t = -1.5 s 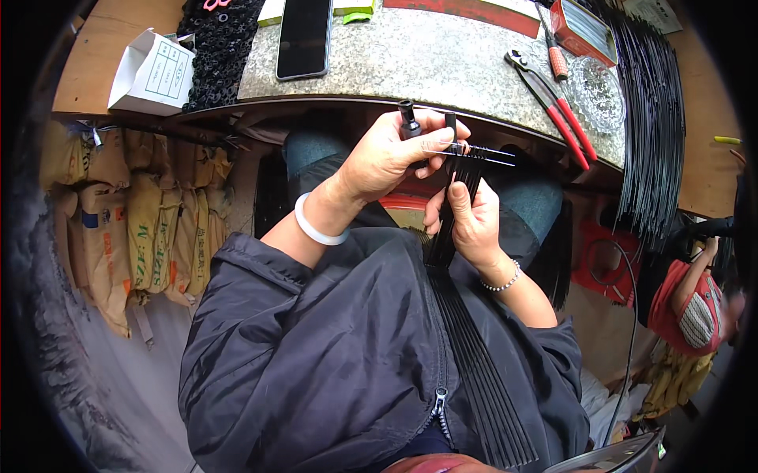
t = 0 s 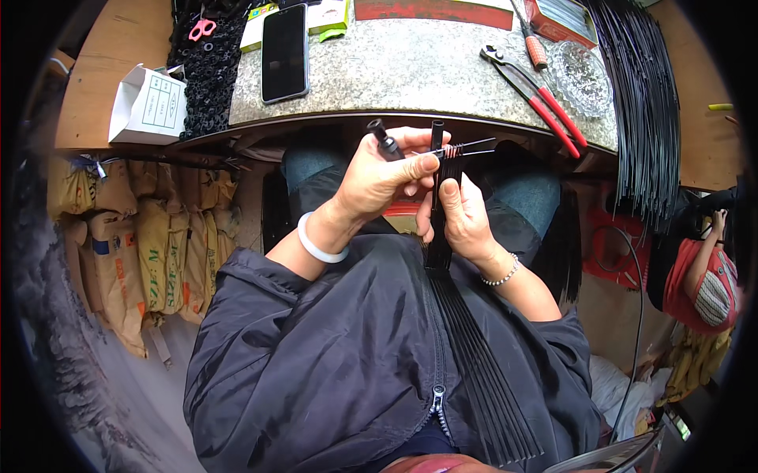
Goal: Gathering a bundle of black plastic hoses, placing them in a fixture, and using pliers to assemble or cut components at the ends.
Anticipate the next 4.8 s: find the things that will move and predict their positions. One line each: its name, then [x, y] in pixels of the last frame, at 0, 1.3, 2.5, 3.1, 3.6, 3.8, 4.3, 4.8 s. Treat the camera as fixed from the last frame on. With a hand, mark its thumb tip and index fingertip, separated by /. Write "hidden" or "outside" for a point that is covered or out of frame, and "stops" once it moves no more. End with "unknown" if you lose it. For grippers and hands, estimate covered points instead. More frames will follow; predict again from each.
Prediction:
left hand: [434, 161]/[440, 142] [427, 157]/[439, 149] [422, 161]/[435, 154] [427, 160]/[439, 150] [423, 158]/[431, 150] [423, 160]/[430, 154] stops

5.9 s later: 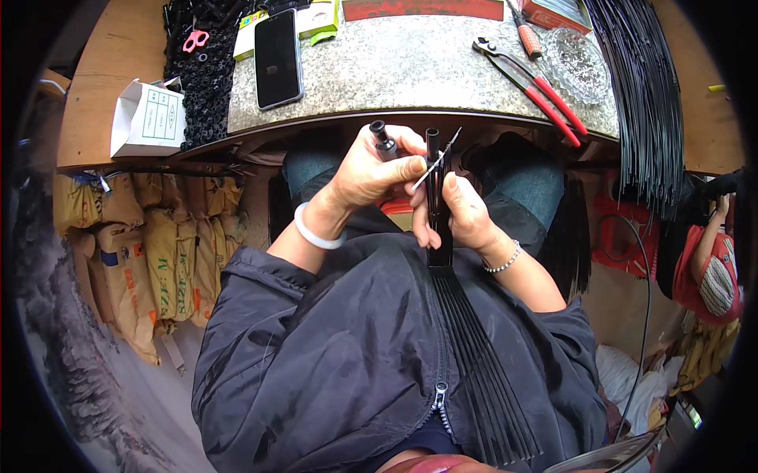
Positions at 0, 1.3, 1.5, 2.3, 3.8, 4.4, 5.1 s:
bundle of black umbrella ribs: [442, 272] [442, 267] [442, 266] [440, 267] [443, 264] [439, 267] [451, 295]
black plastic top cap: [385, 142] [434, 103] [436, 103] [438, 105] [438, 105] [446, 115] [486, 207]
thin metal tie wire: [438, 160] [445, 142] [446, 141] [444, 142] [451, 142] [447, 148] [482, 223]
left hand: [422, 165]/[426, 155] [431, 80]/[461, 88] [429, 82]/[455, 84] [434, 105]/[456, 102] [434, 120]/[458, 132] [448, 162]/[459, 129] [448, 238]/[467, 209]
right hand: [455, 177]/[411, 200] [455, 164]/[429, 203] [455, 162]/[430, 200] [456, 164]/[427, 202] [460, 164]/[432, 204] [465, 170]/[438, 207] [468, 248]/[434, 250]

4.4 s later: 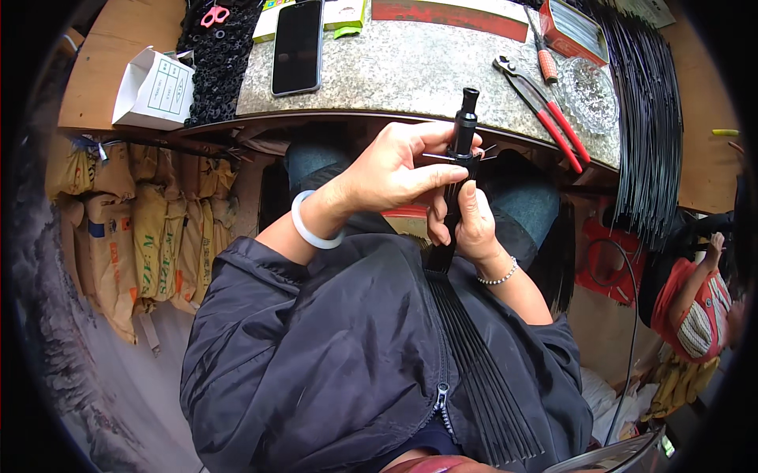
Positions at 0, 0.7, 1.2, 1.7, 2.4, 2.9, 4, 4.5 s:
bundle of black umbrella ribs: [438, 272] [449, 300] [454, 145] [440, 139] [420, 134] [423, 133] [414, 137] [410, 134]
black plastic top cap: [464, 125] [492, 219] [462, 59] [484, 74] [458, 72] [459, 72] [450, 71] [437, 70]
thin metal tie wire: [459, 157] [486, 234] [455, 101] [491, 130] [457, 118] [451, 111] [438, 105] [429, 109]
left hand: [460, 172]/[474, 141] [455, 245]/[477, 219] [415, 85]/[466, 91] [479, 134]/[463, 91] [443, 109]/[444, 88] [443, 111]/[443, 90] [445, 114]/[442, 90] [434, 113]/[427, 89]
right hand: [474, 181]/[441, 214] [470, 257]/[434, 255] [461, 128]/[427, 170] [460, 143]/[428, 146] [450, 141]/[443, 132] [446, 135]/[437, 120] [439, 131]/[436, 118] [437, 139]/[431, 127]

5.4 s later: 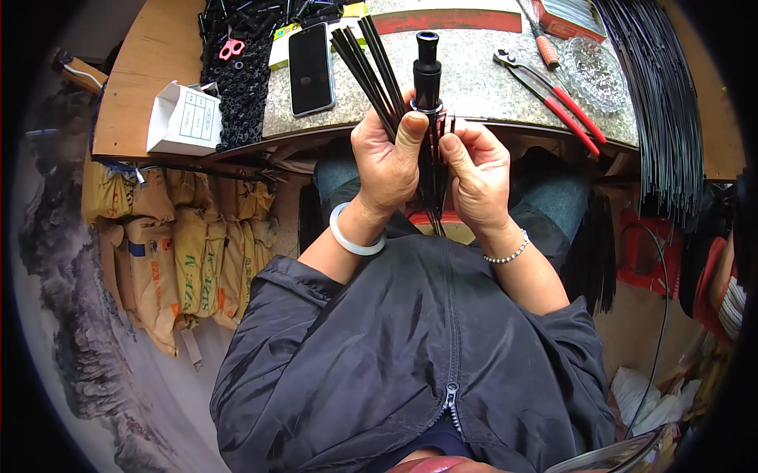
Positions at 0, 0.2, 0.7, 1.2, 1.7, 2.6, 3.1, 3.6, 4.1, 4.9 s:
black plastic top cap: [426, 73] [432, 76] [432, 75] [421, 78] [417, 76] [416, 81] [412, 77] [414, 76] [416, 80] [421, 93]
thin metal tie wire: [429, 111] [434, 112] [437, 112] [435, 115] [437, 115] [435, 116] [430, 115] [432, 115] [434, 117] [448, 129]
left hand: [421, 117]/[423, 90] [422, 116]/[428, 90] [420, 117]/[433, 89] [419, 119]/[423, 89] [404, 121]/[419, 83] [407, 121]/[427, 92] [410, 123]/[423, 91] [415, 122]/[425, 92] [417, 125]/[428, 95] [416, 140]/[432, 100]
right hand: [445, 142]/[445, 131] [450, 140]/[442, 128] [448, 132]/[446, 124] [442, 139]/[439, 130] [437, 140]/[443, 128] [433, 136]/[436, 130] [437, 141]/[444, 127] [438, 142]/[445, 125] [437, 143]/[444, 127] [444, 142]/[432, 120]

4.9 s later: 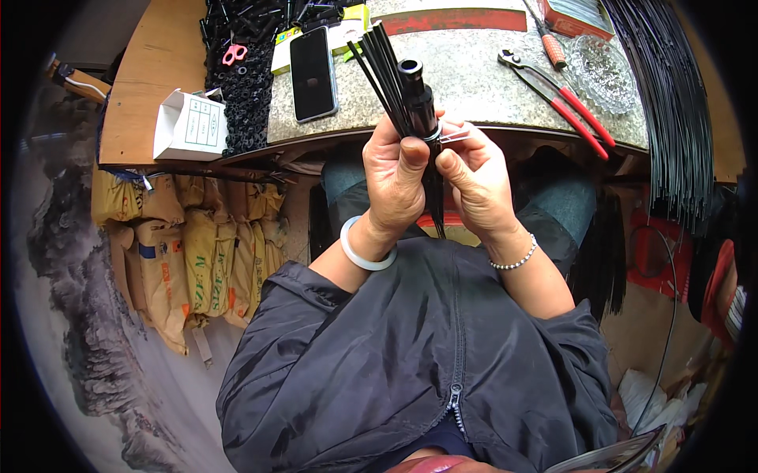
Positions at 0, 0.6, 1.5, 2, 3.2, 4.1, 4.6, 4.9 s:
bundle of black umbrella ribs: [419, 142] [418, 139] [383, 118] [375, 118] [363, 104] [355, 103] [371, 102] [362, 114]
black plastic top cap: [418, 101] [417, 94] [401, 113] [382, 102] [367, 86] [356, 79] [374, 71] [369, 94]
thin metal tie wire: [448, 137] [441, 122] [435, 135] [409, 139] [410, 120] [400, 117] [406, 106] [408, 131]
red-handled pliers: [557, 99] [557, 99] [557, 99] [557, 99] [551, 89] [498, 157] [497, 156] [482, 179]
left hand: [413, 152]/[431, 107] [396, 139]/[434, 106] [444, 132]/[448, 102] [433, 119]/[448, 93] [417, 105]/[434, 79] [399, 100]/[413, 77] [416, 99]/[425, 75] [416, 122]/[428, 99]
right hand: [443, 151]/[431, 127] [436, 141]/[428, 136] [383, 189]/[439, 82] [423, 169]/[425, 167] [572, 123]/[582, 125] [536, 203]/[543, 169] [533, 208]/[545, 169] [523, 231]/[555, 231]

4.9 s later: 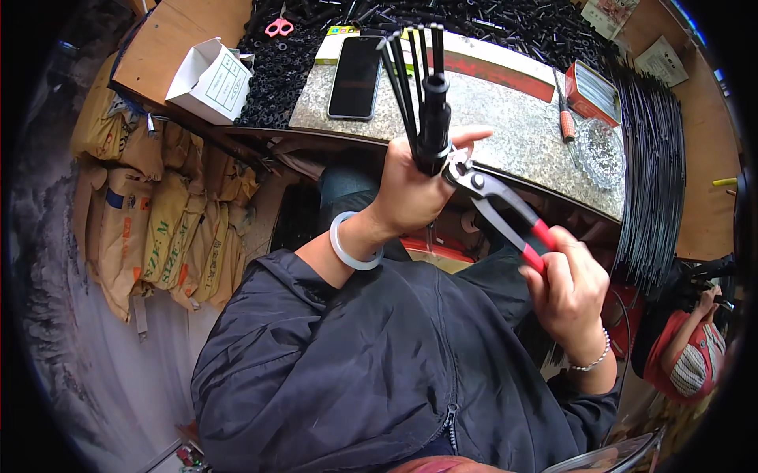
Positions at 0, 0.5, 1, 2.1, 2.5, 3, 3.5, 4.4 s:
bundle of black umbrella ribs: [423, 132] [433, 152] [441, 150] [434, 128] [451, 139] [429, 122] [434, 129] [439, 148]
black plastic top cap: [435, 118] [444, 141] [456, 136] [445, 107] [468, 133] [445, 103] [451, 111] [458, 139]
thin metal tie wire: [456, 160] [460, 178] [470, 175] [463, 147] [475, 164] [460, 141] [460, 152] [460, 176]
red-handled pliers: [507, 215] [492, 251] [496, 234] [550, 197] [537, 120] [537, 192] [523, 201] [495, 253]
left hand: [466, 155]/[483, 140] [475, 172]/[496, 152] [483, 170]/[504, 152] [483, 153]/[491, 138] [492, 162]/[505, 142] [473, 135]/[483, 130] [473, 147]/[484, 139] [485, 171]/[499, 159]
right hand: [525, 263]/[549, 267] [499, 332]/[497, 300] [499, 282]/[514, 213] [531, 246]/[542, 252] [487, 197]/[499, 156] [549, 226]/[562, 202] [533, 245]/[557, 241] [502, 334]/[480, 303]

